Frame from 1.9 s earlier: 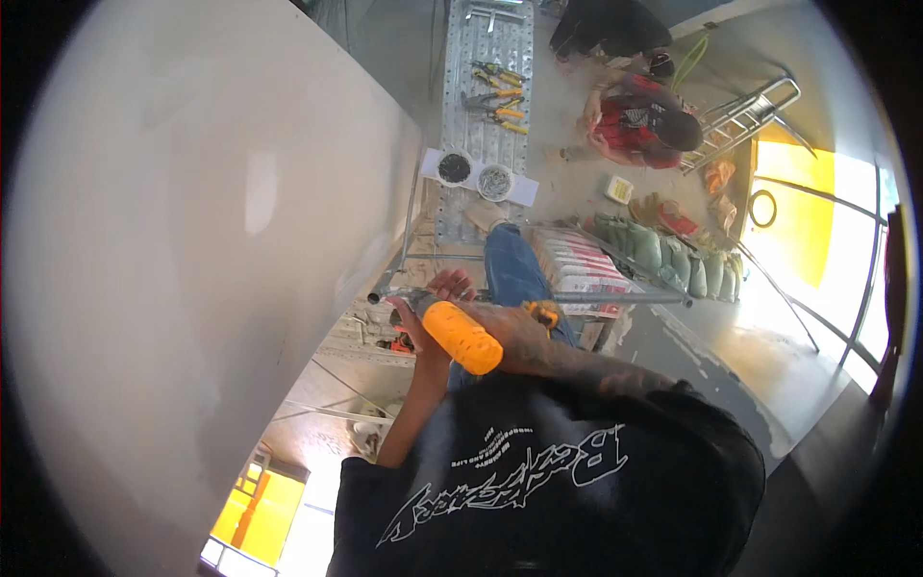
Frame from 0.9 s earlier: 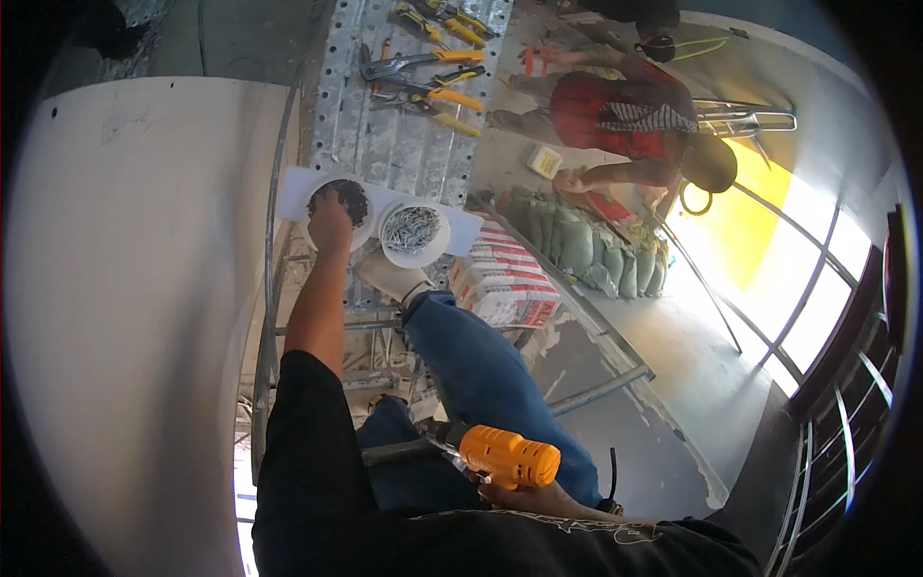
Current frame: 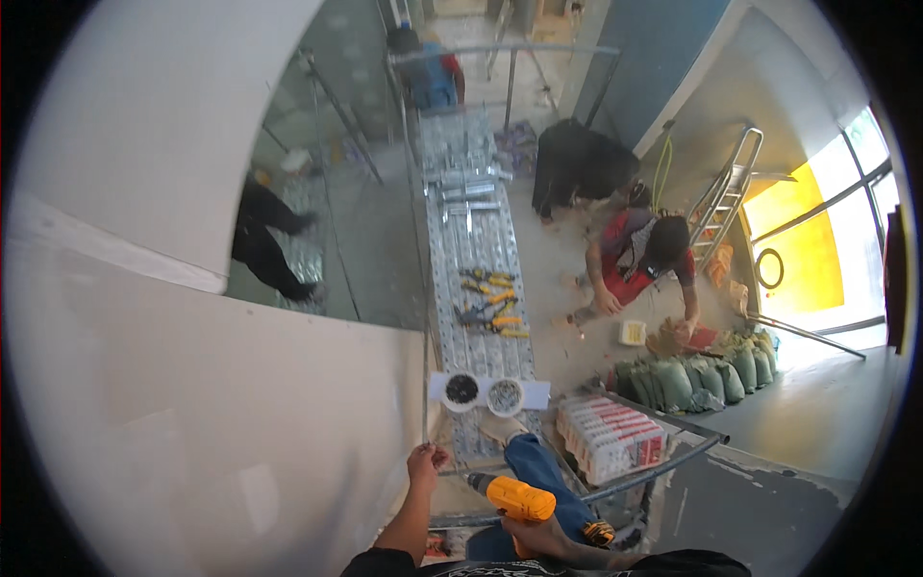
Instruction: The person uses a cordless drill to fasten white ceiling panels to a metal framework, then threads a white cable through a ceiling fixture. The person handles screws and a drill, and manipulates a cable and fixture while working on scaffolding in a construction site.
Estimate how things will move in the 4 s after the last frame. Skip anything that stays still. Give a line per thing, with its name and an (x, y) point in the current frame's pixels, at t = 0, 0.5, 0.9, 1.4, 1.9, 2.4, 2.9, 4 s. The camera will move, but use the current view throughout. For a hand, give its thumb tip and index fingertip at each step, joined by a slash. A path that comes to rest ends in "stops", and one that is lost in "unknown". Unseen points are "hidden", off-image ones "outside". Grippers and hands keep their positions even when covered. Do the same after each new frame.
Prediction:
orange cordless drill: (516, 499) (523, 535) outside outside outside outside outside hidden
small black screw: hidden hidden (378, 551) outside outside outside outside hidden
left hand: (433, 446)/(433, 446) (391, 507)/(393, 501) (373, 559)/(381, 557) outside outside outside outside outside
right hand: (503, 520)/(502, 504) (512, 564)/(507, 544) outside outside outside outside outside unknown

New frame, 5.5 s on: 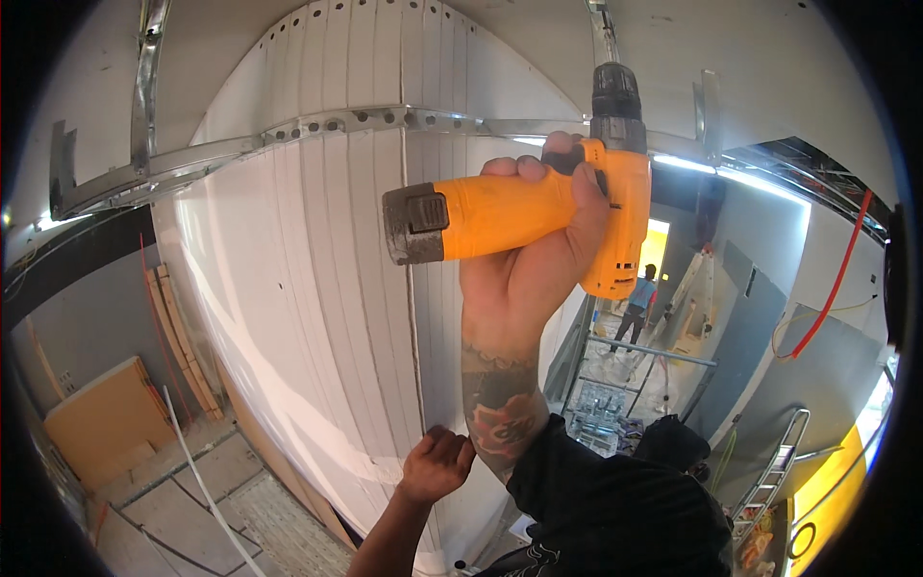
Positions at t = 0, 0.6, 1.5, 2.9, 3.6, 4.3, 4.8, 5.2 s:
orange cordless drill: (577, 202) (576, 185) (564, 154) (591, 421) (579, 401) (607, 198) (605, 189) (608, 161)
small black screw: hidden hidden hidden (535, 432) (529, 392) hidden hidden hidden
left hand: (462, 445)/(463, 450) (459, 444)/(464, 444) (460, 441)/(466, 439) (538, 436)/(517, 423) (547, 389)/(496, 377) (442, 401)/(411, 303) (455, 388)/(432, 291) (457, 385)/(445, 288)
right hand: (591, 173)/(586, 149) (588, 152)/(575, 136) (565, 112)/(547, 115) (566, 420)/(573, 406) (557, 402)/(559, 381) (605, 163)/(626, 150) (609, 158)/(622, 141) (607, 144)/(628, 123)

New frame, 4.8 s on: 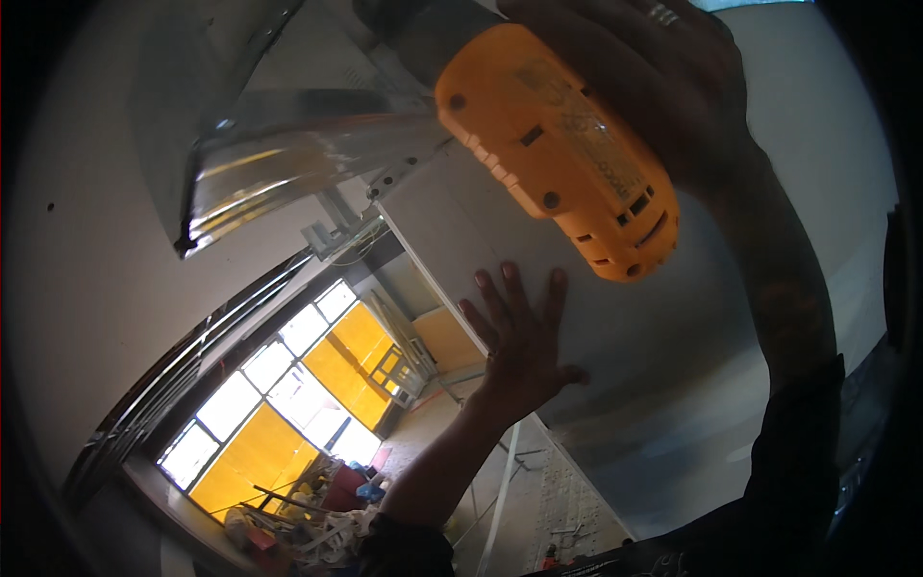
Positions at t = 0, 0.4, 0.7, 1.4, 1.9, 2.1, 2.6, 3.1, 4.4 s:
orange cordless drill: (548, 137) (528, 71) (673, 125) (687, 486) (681, 480) (692, 492) (684, 553) (651, 555) outside
left hand: (588, 374)/(553, 272) (596, 372)/(561, 271) (602, 368)/(574, 265) (549, 361)/(527, 318) (556, 349)/(530, 311) (568, 373)/(535, 335) (599, 466)/(612, 462) (596, 474)/(609, 473) (587, 512)/(589, 511)
right hand: (521, 67)/(516, 4) (485, 56)/outside (656, 94)/(630, 7) (639, 422)/(649, 405) (653, 477)/(646, 463) (659, 501)/(655, 487) (643, 546)/(667, 515) (656, 537)/(661, 516) (647, 571)/(639, 549)

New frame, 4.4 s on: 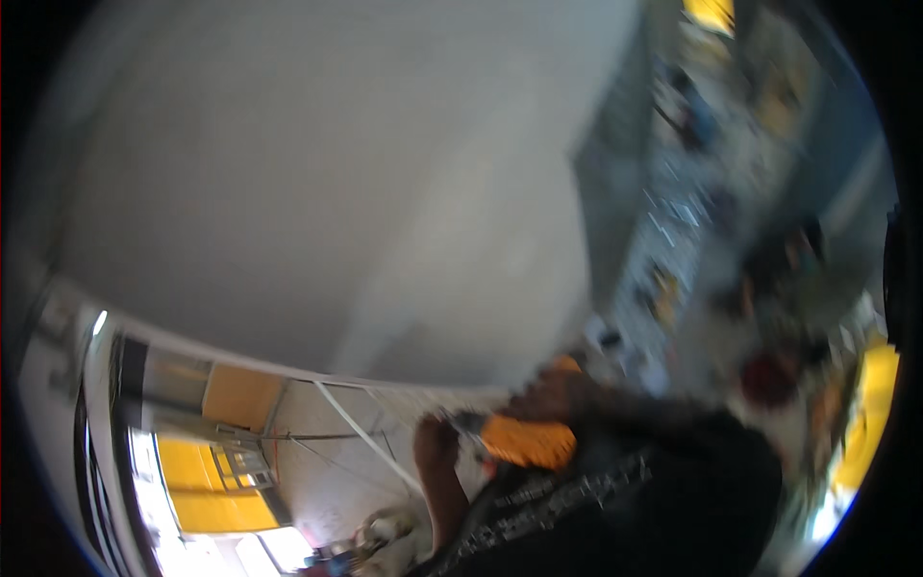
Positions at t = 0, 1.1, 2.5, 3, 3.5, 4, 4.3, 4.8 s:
orange cordless drill: (522, 437) (605, 393) (609, 429) (610, 397) (592, 395) (595, 362) (571, 357) (497, 348)
small black screw: hidden hidden hidden hidden (512, 313) (467, 357) (444, 395) (160, 207)
left hand: (432, 418)/(432, 417) (571, 376)/(569, 381) (597, 352)/(593, 351) (562, 350)/(562, 344) (500, 309)/(502, 313) (451, 351)/(452, 353) (416, 395)/(420, 390) (200, 310)/(227, 289)
right hand: (530, 413)/(497, 408) (608, 401)/(617, 375) (613, 435)/(618, 415) (611, 407)/(623, 376) (590, 388)/(584, 353) (579, 374)/(561, 336) (540, 376)/(528, 351) (438, 376)/(415, 319)

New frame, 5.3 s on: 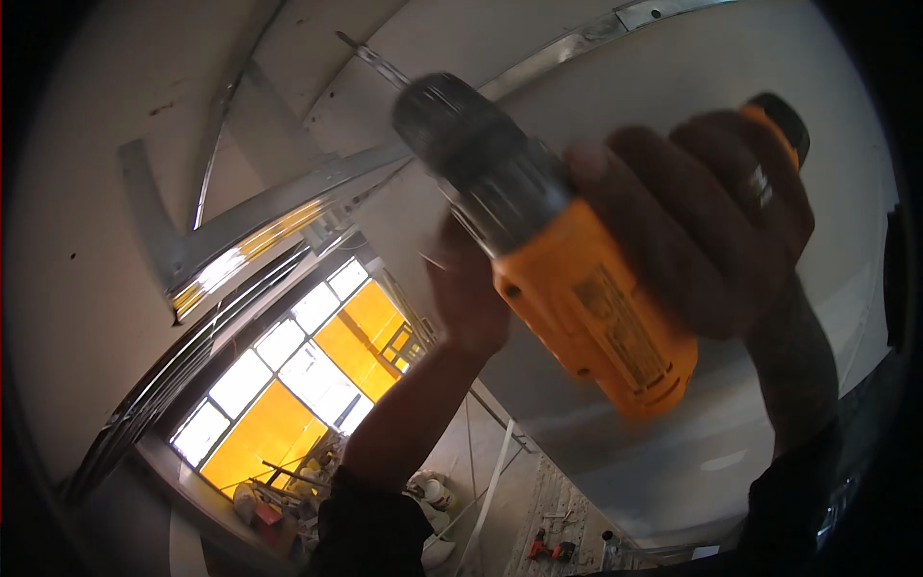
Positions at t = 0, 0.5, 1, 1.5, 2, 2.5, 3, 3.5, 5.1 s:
orange cordless drill: (577, 274) (460, 209) (433, 205) (432, 184) (434, 179) (439, 153) (467, 117) (646, 487) (688, 561)
small black screw: (346, 39) (304, 36) (285, 32) (285, 42) (272, 44) hidden hidden hidden hidden
left hand: (463, 239)/(480, 186) (549, 303)/(507, 253) (550, 313)/(490, 267) (542, 306)/(461, 263) (553, 296)/(445, 261) (570, 253)/(479, 219) (551, 221)/(507, 173) (535, 208)/(503, 165) unknown
right hand: (576, 233)/(587, 145) (479, 153)/(460, 75) (461, 146)/(440, 77) (443, 145)/(403, 86) (426, 150)/(394, 80) (428, 126)/(383, 61) (454, 94)/(377, 48) (706, 427)/(704, 423) outside/(682, 574)

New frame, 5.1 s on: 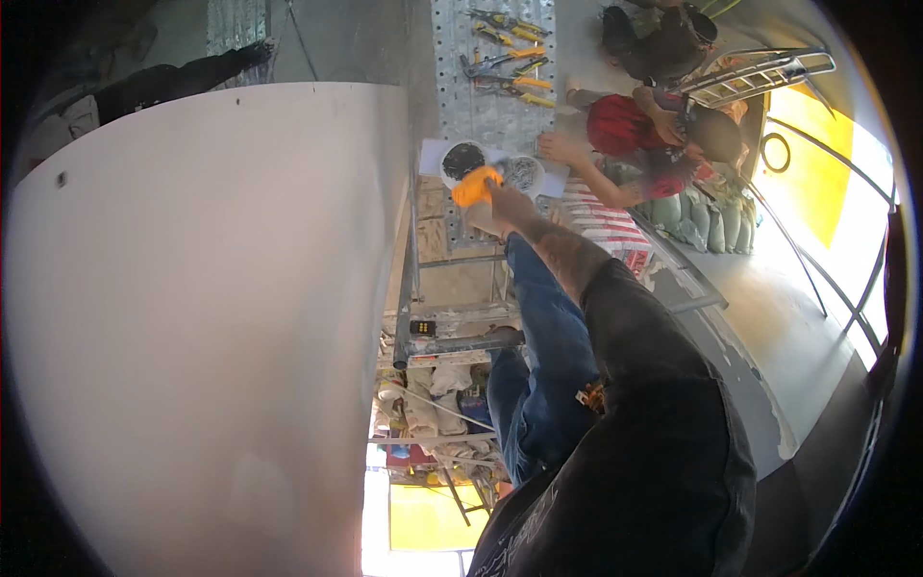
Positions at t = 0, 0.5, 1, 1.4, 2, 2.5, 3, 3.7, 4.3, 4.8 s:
orange cordless drill: (477, 189) (491, 122) (493, 136) stops
right hand: (498, 208)/(490, 180) (494, 142)/(498, 132) (551, 228)/(550, 219) (620, 223)/(621, 228) (623, 218)/(626, 221) (630, 239)/(632, 236) (639, 372)/(630, 362) outside outside outside

